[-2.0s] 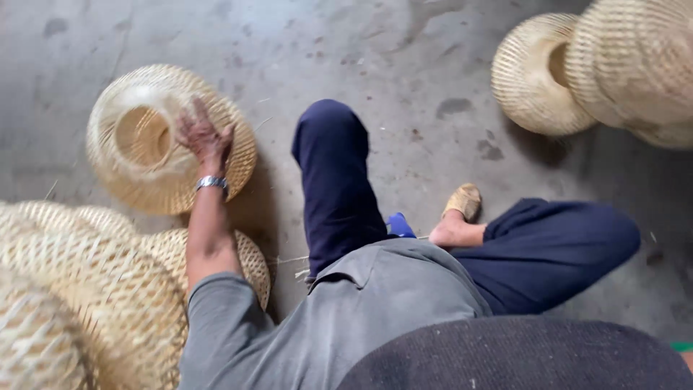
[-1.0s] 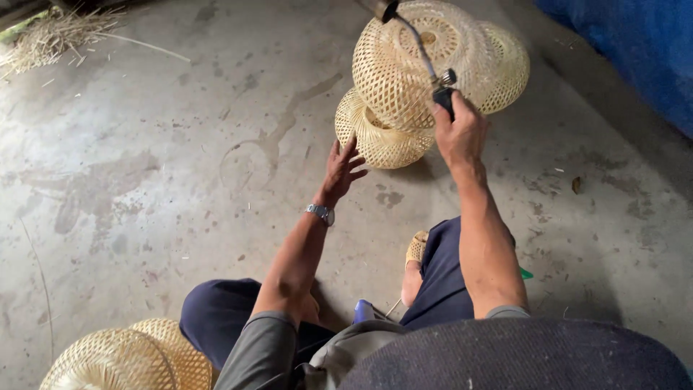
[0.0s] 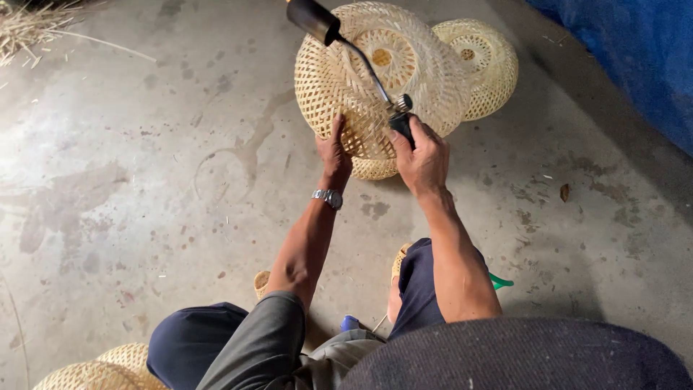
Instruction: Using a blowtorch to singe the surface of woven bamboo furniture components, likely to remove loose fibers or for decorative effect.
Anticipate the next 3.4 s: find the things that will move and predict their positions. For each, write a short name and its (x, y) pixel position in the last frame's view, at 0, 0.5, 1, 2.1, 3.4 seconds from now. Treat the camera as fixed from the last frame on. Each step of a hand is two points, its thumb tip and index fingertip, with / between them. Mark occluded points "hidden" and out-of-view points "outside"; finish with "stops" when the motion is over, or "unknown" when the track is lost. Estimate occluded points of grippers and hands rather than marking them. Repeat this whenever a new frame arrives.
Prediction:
woven bamboo lampshade: (381, 78) (235, 143) (294, 206) (265, 215) (265, 215)
blowtorch with green hose: (397, 112) (368, 120) (327, 165) (328, 161) (260, 174)
left hand: (337, 118)/(332, 111) (256, 204)/(194, 196) (300, 266)/(290, 234) (172, 196)/(143, 186) (170, 201)/(141, 193)
right hand: (389, 130)/(402, 122) (367, 136)/(374, 126) (331, 175)/(340, 166) (331, 174)/(340, 163) (268, 177)/(281, 176)

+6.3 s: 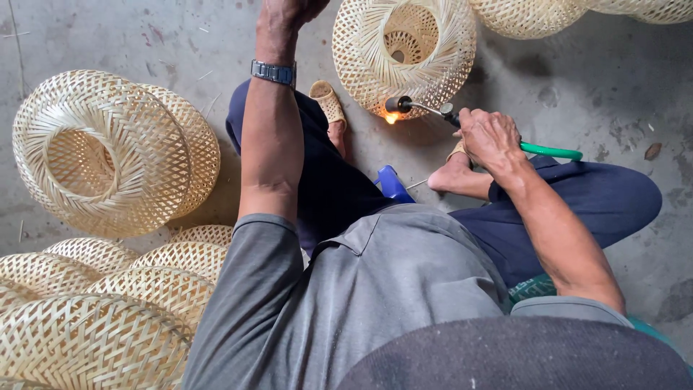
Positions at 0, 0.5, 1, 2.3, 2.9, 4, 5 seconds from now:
woven bamboo lampshade: (404, 49) (404, 49) (404, 49) (411, 61) (406, 64) (408, 78) (397, 20)
blowtorch with green hose: (449, 113) (480, 107) (505, 106) (545, 102) (539, 135) (482, 101) (471, 45)
right hand: (457, 127)/(471, 120) (486, 122)/(501, 116) (505, 129)/(520, 123) (539, 121)/(555, 119) (541, 154)/(548, 152) (487, 130)/(500, 102) (492, 55)/(497, 57)

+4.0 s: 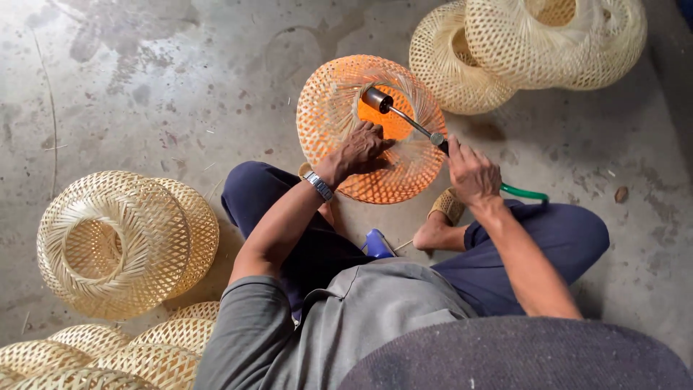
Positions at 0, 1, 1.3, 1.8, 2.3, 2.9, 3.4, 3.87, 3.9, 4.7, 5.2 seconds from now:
woven bamboo lampshade: (371, 128) (353, 85) (369, 72) (417, 63) (430, 63) (435, 62) (417, 56) (420, 59) (420, 59) (405, 66) (377, 94)
blowtorch with green hose: (435, 138) (414, 96) (428, 90) (456, 100) (464, 102) (465, 93) (458, 93) (450, 98) (451, 98) (452, 83) (442, 92)
left hand: (386, 167)/(390, 145) (388, 152)/(380, 147) (388, 138)/(384, 131) (386, 123)/(386, 114) (385, 130)/(393, 118) (386, 135)/(391, 125) (391, 138)/(398, 123) (405, 143)/(406, 124) (405, 142)/(406, 123) (406, 143)/(406, 120) (417, 145)/(420, 112)
right hand: (446, 161)/(449, 137) (432, 100)/(437, 102) (445, 90)/(447, 88) (482, 108)/(488, 104) (475, 116)/(488, 104) (468, 114)/(481, 109) (463, 117)/(471, 112) (458, 118)/(461, 113) (457, 118)/(460, 115) (447, 106)/(455, 99) (443, 114)/(458, 98)

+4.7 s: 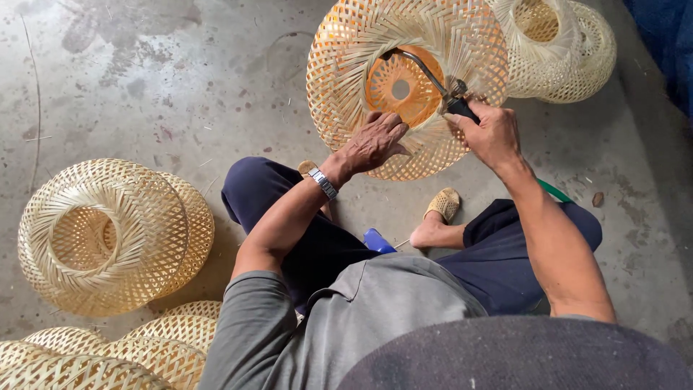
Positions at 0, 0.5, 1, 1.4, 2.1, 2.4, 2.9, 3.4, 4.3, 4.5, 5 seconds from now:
woven bamboo lampshade: (407, 80) (379, 105) (344, 107) (350, 94) (366, 79) (380, 73) (378, 73) (380, 79) (371, 52) (371, 50) (401, 52)
blowtorch with green hose: (453, 99) (442, 106) (414, 100) (412, 87) (431, 107) (445, 91) (455, 101) (428, 78) (438, 71) (439, 88) (442, 92)
left hand: (405, 155)/(407, 132) (416, 157)/(420, 125) (401, 153)/(392, 137) (393, 152)/(385, 147) (398, 144)/(407, 115) (402, 153)/(412, 119) (400, 150)/(411, 119) (402, 153)/(413, 124) (381, 119)/(385, 101) (380, 122)/(381, 108) (379, 125)/(380, 114)
right hand: (448, 120)/(456, 114) (442, 128)/(457, 113) (432, 118)/(435, 96) (426, 111)/(430, 110) (447, 114)/(455, 107) (447, 111)/(461, 102) (457, 117)/(473, 111) (436, 109)/(439, 79) (453, 98)/(462, 88) (466, 91)/(467, 89) (448, 112)/(461, 101)

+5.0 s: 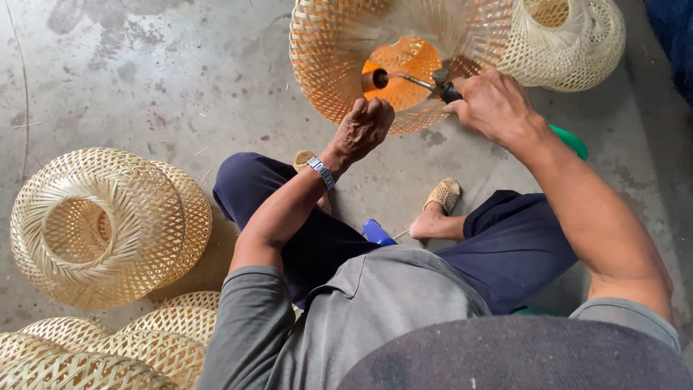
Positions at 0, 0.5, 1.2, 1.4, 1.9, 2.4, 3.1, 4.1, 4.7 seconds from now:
woven bamboo lampshade: (401, 46) (428, 58) (400, 60) (399, 62) (388, 65) (384, 70) (377, 73) (353, 71) (365, 69)
blowtorch with green hose: (443, 88) (437, 84) (452, 80) (460, 84) (453, 85) (433, 101) (440, 117) (417, 111) (437, 77)
left hand: (377, 121)/(379, 110) (386, 135)/(392, 121) (385, 135)/(388, 126) (385, 134)/(387, 127) (385, 134)/(389, 124) (387, 135)/(388, 125) (389, 137)/(390, 127) (382, 145)/(376, 136) (391, 149)/(398, 115)
right hand: (449, 109)/(462, 98) (439, 112)/(450, 96) (458, 107)/(472, 95) (474, 104)/(481, 93) (461, 111)/(473, 89) (445, 127)/(454, 108) (457, 121)/(464, 113) (433, 115)/(441, 105) (436, 102)/(447, 81)

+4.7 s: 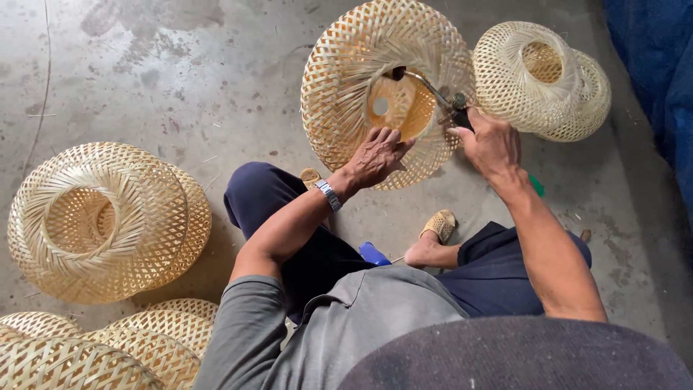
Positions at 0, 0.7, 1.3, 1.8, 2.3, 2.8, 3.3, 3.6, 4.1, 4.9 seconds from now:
woven bamboo lampshade: (388, 94) (341, 50) (315, 84) (282, 58) (269, 33) (270, 43) (284, 33) (289, 35) (280, 40) (283, 37)
blowtorch with green hose: (455, 108) (516, 153) (472, 172) (450, 162) (449, 162) (443, 168) (450, 166) (446, 171) (449, 162) (457, 159)
left hand: (403, 170)/(414, 139) (384, 117)/(371, 80) (272, 48)/(294, 37) (241, 54)/(258, 37) (226, 51)/(245, 34) (216, 44)/(244, 20) (208, 32)/(246, 10) (215, 31)/(258, 12) (220, 33)/(260, 25) (218, 37)/(241, 14)
right hand: (452, 130)/(463, 113) (512, 172)/(530, 149) (474, 189)/(489, 167) (442, 184)/(454, 164) (441, 181)/(450, 167) (442, 182)/(449, 167) (446, 182)/(453, 168) (446, 184)/(452, 168) (443, 182)/(451, 166) (450, 176)/(459, 161)

